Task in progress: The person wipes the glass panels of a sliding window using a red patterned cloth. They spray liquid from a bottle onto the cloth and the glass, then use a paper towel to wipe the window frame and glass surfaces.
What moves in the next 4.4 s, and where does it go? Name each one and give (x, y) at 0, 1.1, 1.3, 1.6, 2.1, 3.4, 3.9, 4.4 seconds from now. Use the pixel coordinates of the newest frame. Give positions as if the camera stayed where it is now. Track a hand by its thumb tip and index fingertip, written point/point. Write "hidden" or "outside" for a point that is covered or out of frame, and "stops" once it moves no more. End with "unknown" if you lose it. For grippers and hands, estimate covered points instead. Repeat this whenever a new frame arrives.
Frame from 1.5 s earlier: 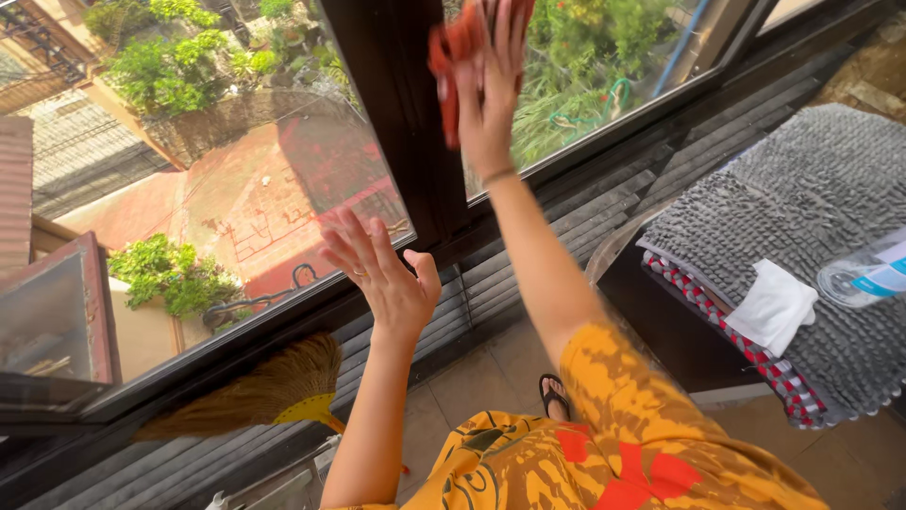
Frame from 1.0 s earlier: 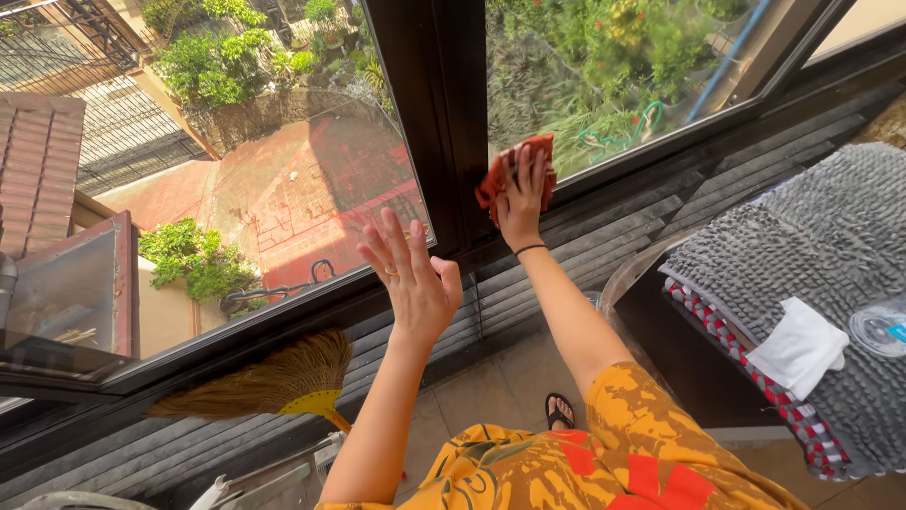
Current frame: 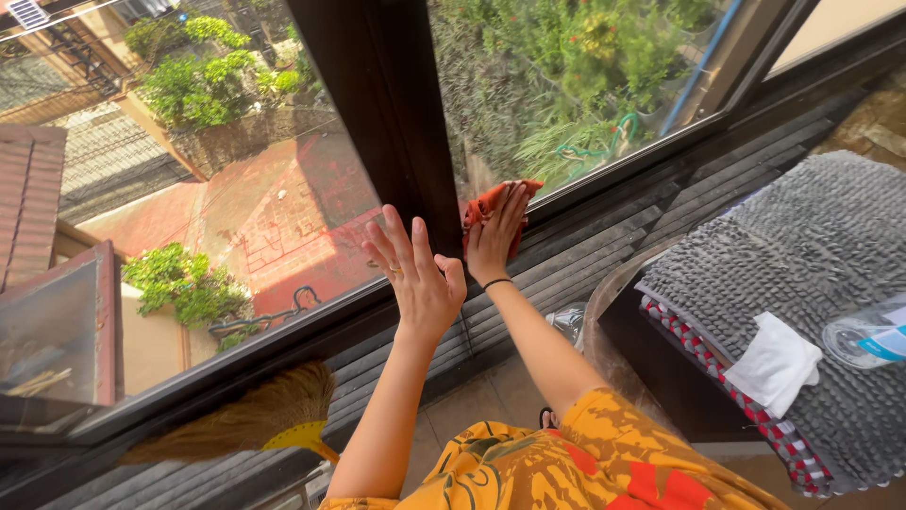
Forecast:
red plaid cloth: (497, 214) (714, 111) (679, 129) (556, 188) (484, 243) (483, 109) outside (579, 33)
left hand: (436, 256)/(414, 220) (430, 189)/(389, 177) (439, 189)/(393, 173) (437, 185)/(411, 154) (449, 209)/(416, 173) (441, 153)/(399, 120) (427, 137)/(405, 96) (432, 138)/(395, 107)
right hand: (475, 216)/(507, 185) (733, 87)/(717, 85) (688, 118)/(689, 114) (550, 188)/(580, 170) (469, 243)/(503, 234) (442, 130)/(457, 81) outside (540, 40)/outside

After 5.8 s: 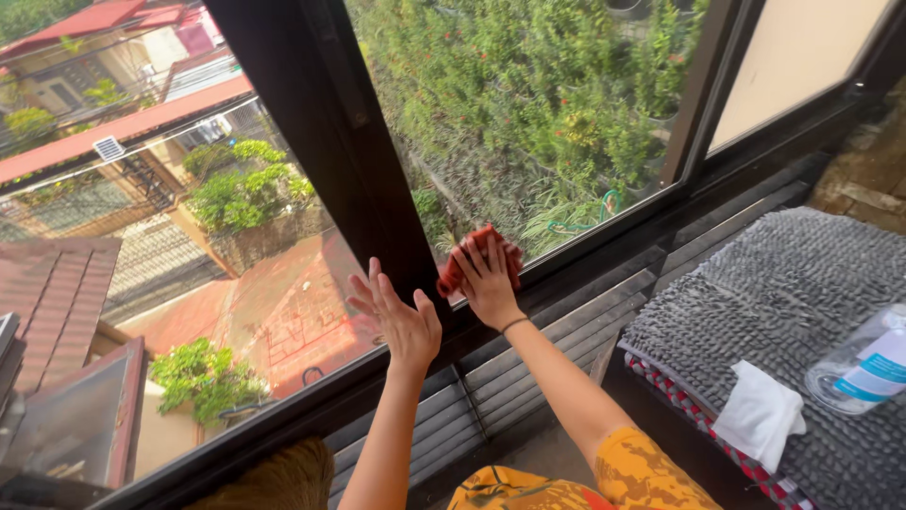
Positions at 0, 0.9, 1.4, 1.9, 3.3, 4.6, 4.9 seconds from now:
red plaid cloth: (478, 261) (519, 107) outside (589, 46) (568, 230) (709, 439) outside
left hand: (416, 292)/(379, 274) (499, 194)/(468, 161) (528, 155)/(496, 116) (546, 147)/(518, 106) (483, 266)/(446, 237) (655, 500)/(662, 459) outside
right hand: (460, 277)/(454, 249) (492, 110)/(522, 65) outside (570, 37)/outside (581, 224)/(573, 222) (750, 448)/(724, 416) outside/(881, 488)

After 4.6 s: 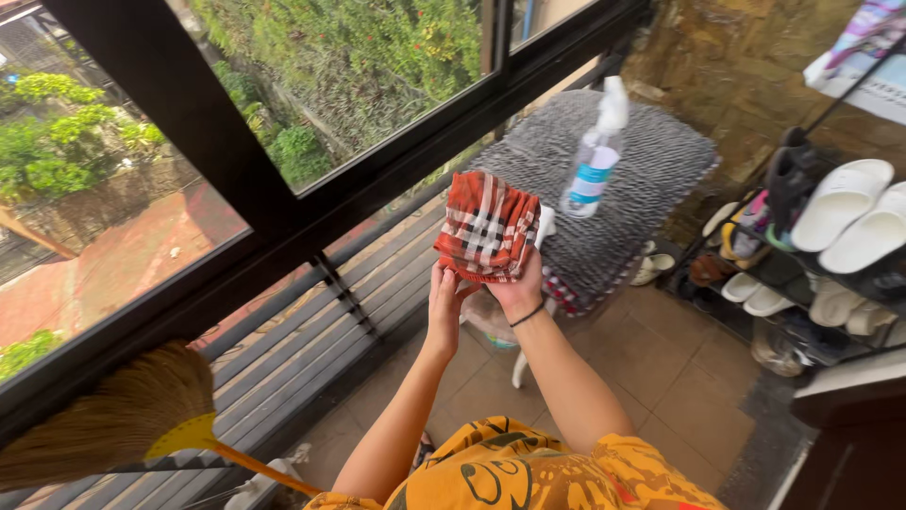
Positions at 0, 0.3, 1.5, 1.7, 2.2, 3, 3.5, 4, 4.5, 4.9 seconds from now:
red plaid cloth: (488, 227) (565, 251) (643, 269) (621, 272) (696, 283) (676, 276) (658, 246) (622, 255) (640, 283) (642, 284)
left hand: (446, 271)/(458, 250) (525, 280)/(537, 271) (633, 244)/(674, 241) (602, 244)/(635, 241) (622, 320)/(637, 311) (743, 232)/(746, 227) (647, 199)/(659, 192) (673, 202)/(701, 205) (672, 255)/(696, 241) (675, 280)/(712, 256)
right hand: (521, 230)/(502, 211) (618, 251)/(596, 235) (661, 296)/(627, 295) (714, 277)/(696, 264) (802, 236)/(798, 217) (757, 262)/(763, 241) (806, 206)/(798, 199) (750, 201)/(768, 187) (738, 244)/(719, 216) (736, 271)/(737, 228)

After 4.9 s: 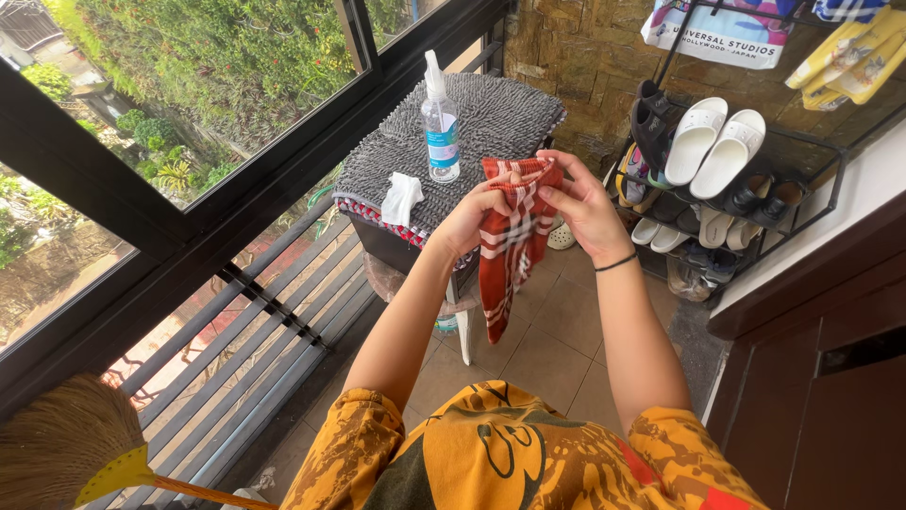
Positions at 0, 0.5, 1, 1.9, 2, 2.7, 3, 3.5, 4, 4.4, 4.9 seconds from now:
red plaid cloth: (512, 234) (523, 234) (517, 225) (508, 139) (508, 139) (508, 139) (508, 139) hidden hidden hidden hidden
white paper towel: (401, 198) (401, 198) (401, 198) (425, 201) (426, 202) (349, 224) (244, 264) outside outside outside outside
left hand: (504, 208)/(528, 184) (498, 221)/(496, 184) (494, 206)/(493, 186) (415, 189)/(404, 181) (416, 189)/(411, 185) (336, 202)/(328, 191) (208, 216)/(195, 203) outside outside outside outside
right hand: (543, 190)/(541, 157) (557, 193)/(552, 177) (546, 168)/(548, 165) (463, 179)/(459, 185) (452, 191)/(447, 192) (363, 216)/(340, 214) (243, 229)/(217, 240) outside outside outside outside

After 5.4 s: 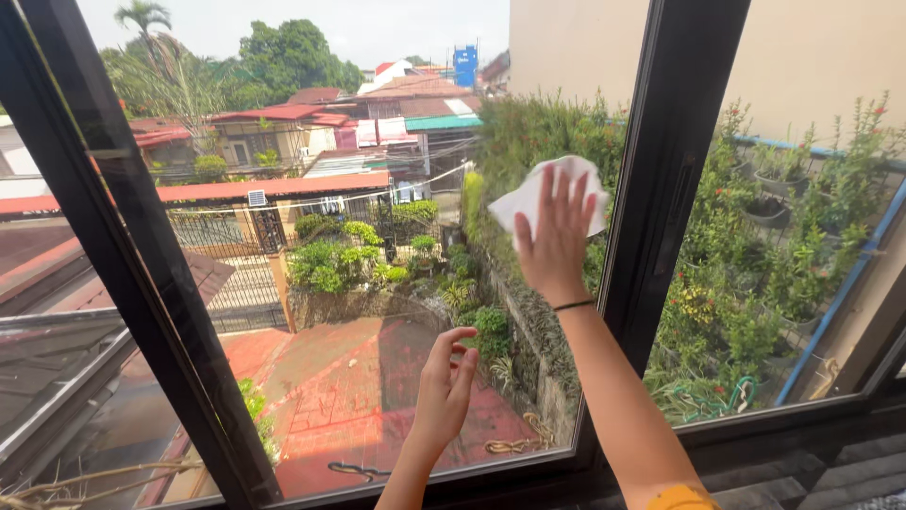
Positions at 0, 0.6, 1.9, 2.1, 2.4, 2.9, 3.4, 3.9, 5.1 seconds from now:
white paper towel: (552, 200) (585, 64) (301, 237) (400, 280) (326, 119) (358, 126) (185, 256) (56, 109) (204, 197)
left hand: (474, 350)/(474, 330) (467, 343)/(465, 326) (337, 392)/(331, 372) (264, 394)/(235, 375) (210, 404)/(137, 406) (176, 413)/(133, 410) (167, 422)/(132, 414) (160, 440)/(131, 422) (139, 472)/(105, 444)
right hand: (517, 210)/(551, 161) (544, 70)/(582, 12) (289, 258)/(282, 209) (368, 297)/(380, 248) (275, 136)/(299, 83) (302, 131)/(334, 79) (168, 274)/(144, 222) (74, 145)/(82, 105) (210, 220)/(221, 176)

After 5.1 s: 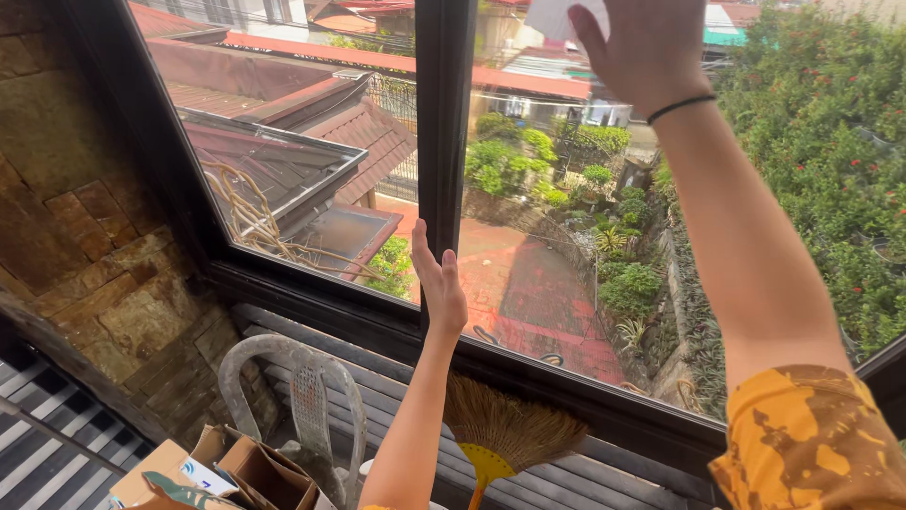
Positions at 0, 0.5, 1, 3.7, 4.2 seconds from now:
white paper towel: (569, 20) (541, 222) hidden hidden (692, 252)
left hand: (447, 254)/(421, 225) (483, 282)/(453, 243) (457, 288)/(431, 251) (623, 293)/(595, 246) (677, 298)/(648, 247)
right hand: (569, 46)/outside (527, 249)/(508, 207) unknown

